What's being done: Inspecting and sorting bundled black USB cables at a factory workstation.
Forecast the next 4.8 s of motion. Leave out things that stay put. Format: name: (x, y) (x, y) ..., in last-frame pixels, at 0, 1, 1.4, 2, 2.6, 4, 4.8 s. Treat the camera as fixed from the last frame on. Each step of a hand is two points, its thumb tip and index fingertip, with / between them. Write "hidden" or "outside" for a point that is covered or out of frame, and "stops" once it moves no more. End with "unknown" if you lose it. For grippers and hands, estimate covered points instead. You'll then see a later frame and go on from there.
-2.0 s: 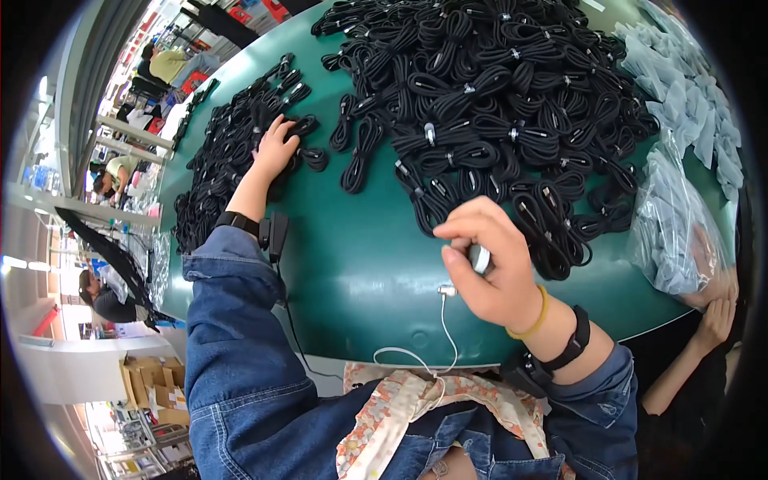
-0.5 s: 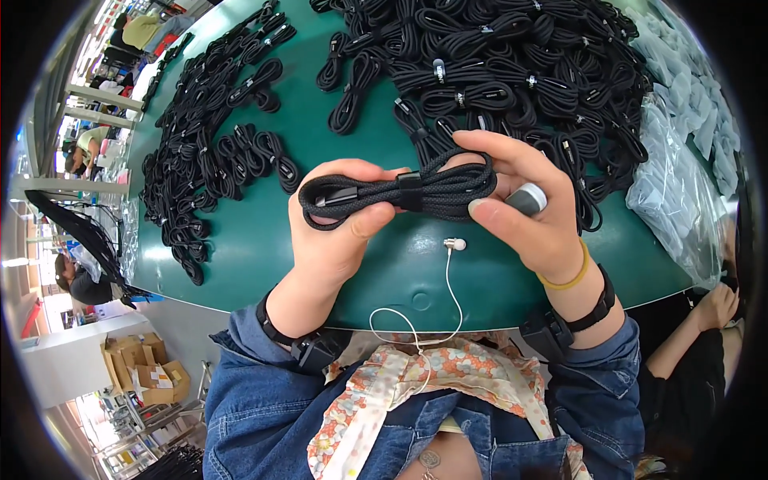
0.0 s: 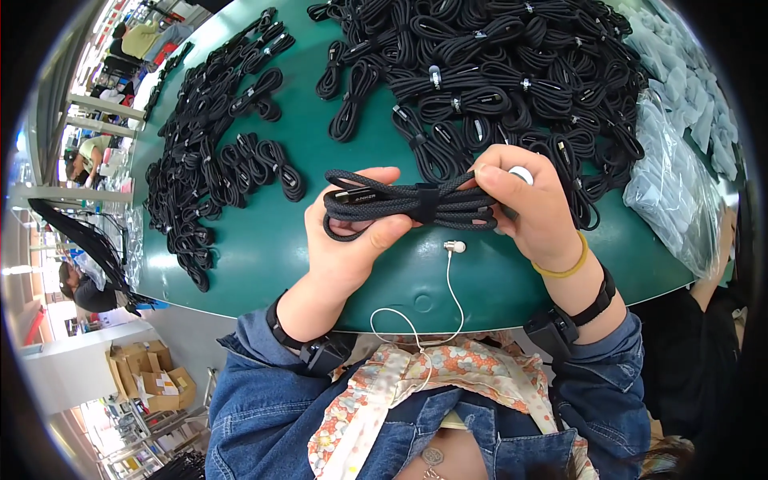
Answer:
bundled black USB cable: (414, 202) (546, 26) hidden hidden hidden hidden hidden
bundled black USB cable: (283, 169) (283, 169) (284, 178) (455, 163) (411, 203) hidden hidden
bundled black USB cable: (257, 158) (257, 158) (257, 158) (257, 158) (257, 158) (267, 147) (410, 181)
small grey tool with white cap: (517, 181) (556, 156) (503, 167) (517, 176) (516, 184) (520, 181) (516, 202)
left hand: (400, 222)/(386, 168) (308, 190)/(284, 164) (282, 190)/(274, 184) (410, 196)/(365, 144) (391, 225)/(370, 195) (271, 163)/(253, 149) (393, 198)/(371, 144)
right hand: (483, 170)/(465, 179) (551, 100)/(519, 98) (481, 143)/(459, 139) (482, 168)/(463, 128) (480, 185)/(463, 176) (521, 125)/(500, 116) (463, 204)/(460, 148)

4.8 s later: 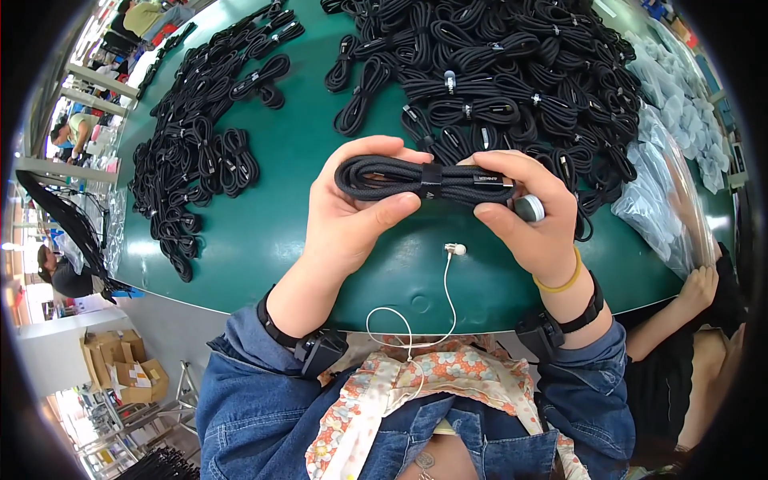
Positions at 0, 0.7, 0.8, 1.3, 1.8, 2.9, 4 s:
bundled black USB cable: (426, 181) (419, 183) (422, 186) (435, 198) (427, 170) hidden hidden
bundled black USB cable: (245, 156) (245, 156) (245, 156) (245, 156) (245, 156) (231, 157) (379, 227)
small grey tool with white cap: (528, 209) (528, 214) (531, 210) (538, 193) (514, 211) (550, 174) (485, 227)
left hand: (411, 196)/(392, 140) (408, 200)/(379, 140) (410, 203)/(382, 141) (422, 212)/(402, 152) (424, 204)/(382, 143) (264, 182)/(244, 167) (317, 163)/(333, 154)
right hand: (476, 207)/(480, 153) (483, 210)/(490, 151) (487, 207)/(490, 147) (504, 180)/(490, 166) (514, 156)/(482, 148) (582, 130)/(562, 105) (450, 230)/(446, 176)

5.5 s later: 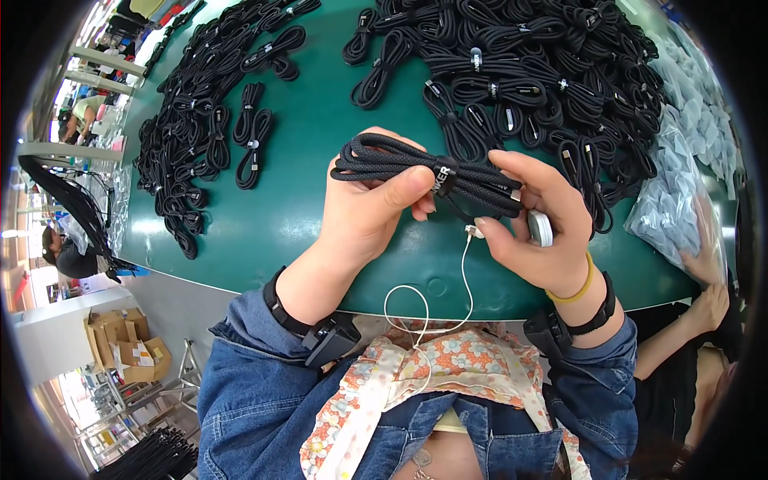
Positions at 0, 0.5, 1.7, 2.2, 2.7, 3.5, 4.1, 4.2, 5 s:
bundled black USB cable: (434, 175) (457, 181) (435, 168) (456, 162) (543, 64) hidden hidden hidden hidden
bundled black USB cable: (253, 149) (253, 149) (253, 149) (253, 149) (259, 125) (452, 186) (447, 206) (447, 205) (428, 172)
small grey tool with white cap: (539, 228) (551, 220) (547, 187) (541, 173) (552, 176) (552, 196) (545, 185) (545, 183) (540, 213)
left hand: (419, 174)/(415, 146) (438, 185)/(434, 116) (445, 176)/(434, 119) (440, 175)/(438, 136) (292, 145)/(264, 119) (442, 206)/(427, 151) (447, 232)/(424, 146) (447, 231)/(423, 145) (422, 199)/(403, 134)
right hand: (492, 230)/(496, 159) (492, 210)/(512, 137) (503, 175)/(513, 131) (519, 153)/(508, 163) (560, 124)/(529, 104) (495, 204)/(497, 154) (511, 174)/(505, 193) (510, 172)/(505, 192) (497, 204)/(507, 140)

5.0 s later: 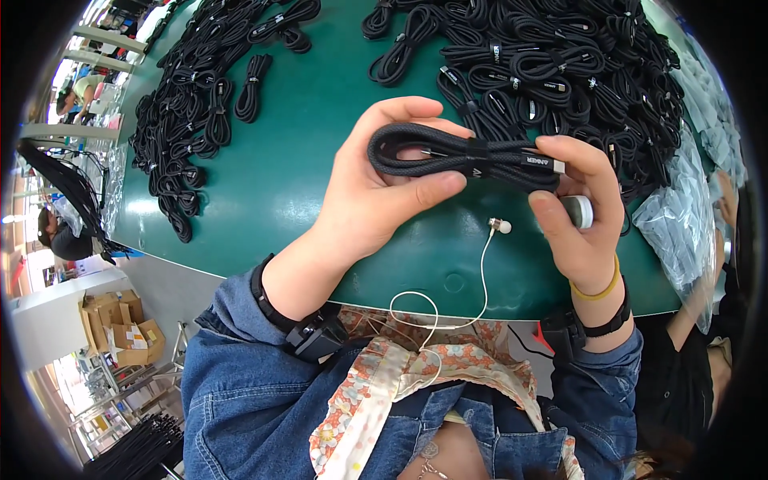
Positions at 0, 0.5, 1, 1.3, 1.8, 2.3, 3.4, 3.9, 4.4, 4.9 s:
bundled black USB cable: (468, 157) (466, 162) (634, 15) hidden hidden hidden hidden hidden hidden hidden
bundled black USB cable: (253, 86) (253, 86) (253, 86) (241, 80) (504, 156) (491, 158) (485, 182) (493, 169) hidden hidden
small grey tool with white cap: (577, 212) (575, 214) (623, 164) (597, 177) (584, 177) (584, 176) (601, 198) (590, 188) (629, 163) (562, 171)
left hand: (453, 187)/(436, 112) (450, 183)/(432, 115) (341, 81)/(341, 68) (267, 99)/(235, 87) (422, 154)/(463, 131) (458, 173)/(460, 119) (463, 206)/(460, 114) (464, 180)/(463, 117) (306, 100)/(308, 80) (285, 59)/(263, 39)
right hand: (530, 199)/(551, 132) (531, 205)/(538, 147) (642, 118)/(620, 89) (608, 134)/(581, 111) (575, 144)/(541, 115) (546, 164)/(527, 130) (560, 177)/(549, 150) (559, 173)/(545, 174) (644, 107)/(626, 90) (570, 125)/(535, 129)

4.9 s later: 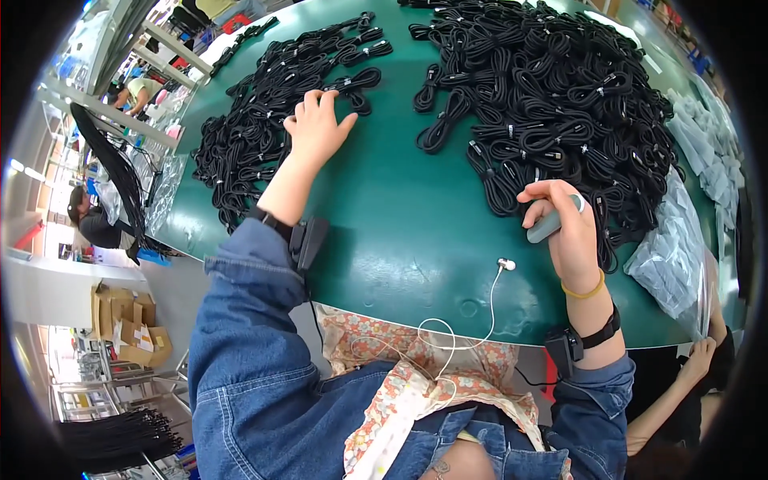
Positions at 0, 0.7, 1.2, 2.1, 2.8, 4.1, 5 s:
bundled black USB cable: (353, 83) (309, 96) (496, 209) (494, 213) (492, 211) (488, 213) (493, 234)
small grey tool with white cap: (553, 220) (560, 230) (565, 245) (566, 226) stops
left hand: (351, 117)/(336, 97) (314, 111)/(305, 91) (478, 223)/(470, 177) (473, 224)/(471, 178) (463, 209)/(469, 168) (466, 223)/(463, 170) (458, 205)/(464, 168)
right hand: (559, 185)/(534, 189) (555, 200)/(533, 205) (525, 238)/(538, 179) (540, 213)/(529, 205) (538, 221)/(525, 212) (533, 226)/(525, 191) (533, 227)/(533, 224)

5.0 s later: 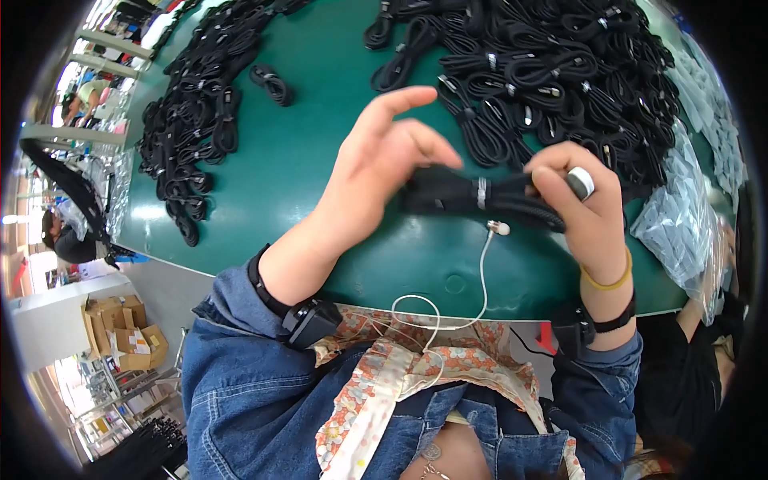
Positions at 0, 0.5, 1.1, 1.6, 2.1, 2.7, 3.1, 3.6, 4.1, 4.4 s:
bundled black USB cable: (480, 194) outside hidden hidden hidden hidden hidden hidden hidden hidden
bundled black USB cable: (272, 84) (275, 80) (486, 184) (457, 165) (463, 180) (473, 193) (460, 164) (473, 174) (509, 158) hidden
small grey tool with white cap: (578, 185) (605, 171) (583, 177) (576, 210) (581, 192) (573, 175) (577, 180) (580, 171) (587, 158) (580, 115)
left hand: (430, 162)/(435, 110) (307, 94)/(278, 98) (427, 199)/(417, 190) (439, 187)/(423, 116) (452, 198)/(443, 118) (452, 210)/(450, 128) (427, 171)/(433, 122) (455, 193)/(449, 133) (393, 117)/(419, 106) (303, 83)/(310, 74)
right hand: (534, 185)/(534, 181) (630, 116)/(600, 95) (554, 168)/(536, 128) (520, 213)/(533, 138) (540, 191)/(536, 154) (543, 167)/(530, 167) (550, 165)/(527, 156) (548, 161)/(530, 159) (551, 150)/(534, 148) (569, 102)/(549, 71)

